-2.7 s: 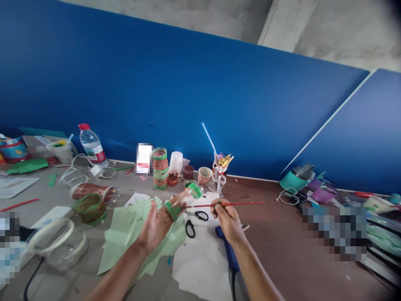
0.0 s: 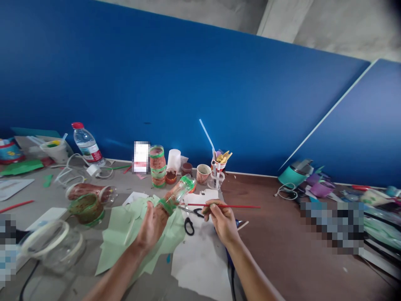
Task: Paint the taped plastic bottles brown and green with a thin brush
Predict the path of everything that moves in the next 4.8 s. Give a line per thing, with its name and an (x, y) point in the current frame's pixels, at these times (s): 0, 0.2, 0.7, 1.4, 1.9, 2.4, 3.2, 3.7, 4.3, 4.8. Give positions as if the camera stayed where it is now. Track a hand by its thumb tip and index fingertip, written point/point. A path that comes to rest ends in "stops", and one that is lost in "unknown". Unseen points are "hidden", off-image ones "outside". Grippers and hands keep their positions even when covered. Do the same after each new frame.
clear plastic bottle with green bands and brown paint: (177, 194) (177, 193) (179, 195) (176, 193) (173, 192) (177, 196) (183, 202) (181, 199) (177, 195) (175, 193)
thin red paintbrush: (221, 206) (218, 205) (220, 207) (228, 202) (244, 170) (224, 156) (193, 157) (182, 159) (221, 194) (219, 212)
left hand: (150, 198)/(173, 195) (149, 197)/(172, 194) (158, 205)/(175, 196) (153, 202)/(173, 192) (152, 202)/(167, 192) unknown
right hand: (211, 204)/(206, 205) (208, 204)/(205, 207) (208, 206)/(203, 205) (218, 198)/(214, 198) (227, 168)/(222, 168) (213, 159)/(209, 160) (185, 161)/(183, 164) (175, 157)/(175, 156) (216, 189)/(211, 190) (207, 207)/(202, 210)

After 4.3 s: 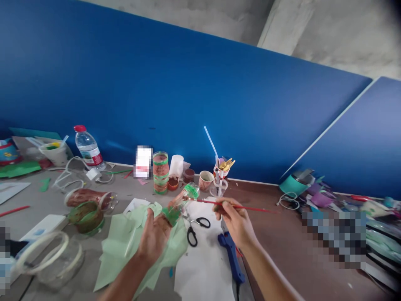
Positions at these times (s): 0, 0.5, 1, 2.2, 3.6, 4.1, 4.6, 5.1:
thin red paintbrush: (229, 206) (226, 224) (224, 225) (228, 225) (230, 223) (232, 224) (233, 225) (233, 227)
left hand: (152, 206)/(174, 203) (156, 210)/(177, 200) (153, 209)/(174, 201) (155, 207)/(175, 204) (160, 211)/(179, 201) unknown
right hand: (223, 200)/(218, 200) (214, 219)/(208, 221) (213, 220)/(206, 222) (217, 222)/(210, 223) (217, 218)/(211, 219) (217, 217)/(212, 220) (219, 219)/(212, 220) (217, 222)/(210, 221)

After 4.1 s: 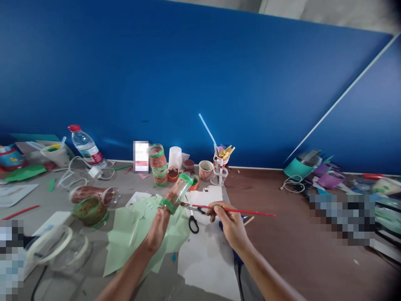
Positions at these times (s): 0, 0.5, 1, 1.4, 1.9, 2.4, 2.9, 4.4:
right hand: (214, 205)/(209, 208) (215, 206)/(209, 208) (214, 209)/(207, 209) (214, 209)/(207, 210) (215, 207)/(209, 208) (221, 203)/(216, 203) (219, 206)/(212, 206) (222, 203)/(217, 201)

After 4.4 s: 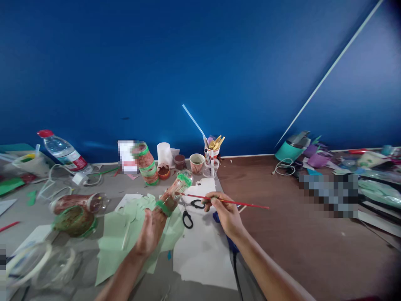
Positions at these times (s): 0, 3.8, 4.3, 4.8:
thin red paintbrush: (224, 201) (217, 208) (222, 210) (218, 213)
right hand: (213, 197)/(208, 195) (208, 206)/(200, 207) (208, 209)/(201, 214) (207, 213)/(199, 216)

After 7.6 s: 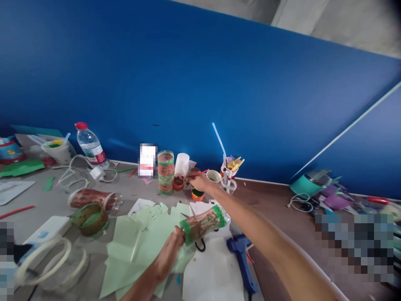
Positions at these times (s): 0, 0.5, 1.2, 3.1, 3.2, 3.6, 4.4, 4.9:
clear plastic bottle with green bands and brown paint: (203, 224) (198, 219) (196, 214) (192, 208) (193, 209) (188, 205) (191, 206) (190, 207)
thin red paintbrush: (197, 174) (231, 168) (250, 251) (257, 268) (249, 264) (253, 266) (256, 261) (248, 260)
left hand: (178, 224)/(204, 223) (171, 217)/(193, 216) (173, 222)/(190, 210) (164, 211)/(184, 206) (163, 211)/(183, 206) (151, 207)/(180, 204) stops
right hand: (187, 177)/(186, 179) (217, 166)/(213, 168) (236, 243)/(226, 243) (237, 257)/(225, 254) (231, 254)/(220, 251) (238, 258)/(226, 256) (239, 252)/(227, 248) (233, 248)/(223, 244)

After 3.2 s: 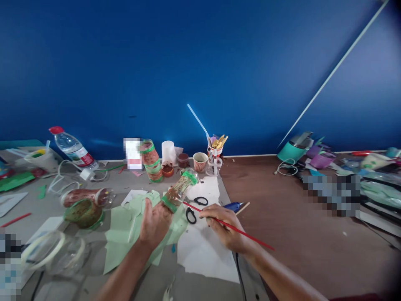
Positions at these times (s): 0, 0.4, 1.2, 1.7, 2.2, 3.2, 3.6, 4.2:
thin red paintbrush: (224, 223) (230, 224) (229, 219) (225, 220) (228, 211) (227, 213) (230, 211) (230, 212)
left hand: (150, 195)/(170, 189) (139, 194)/(167, 188) (139, 194)/(168, 189) (140, 194)/(169, 189) stops
right hand: (210, 218)/(199, 218) (217, 221)/(207, 221) (215, 215)/(205, 213) (212, 214)/(203, 212) (216, 206)/(206, 204) (216, 207)/(207, 207) (218, 208)/(209, 207) (222, 208)/(211, 204)

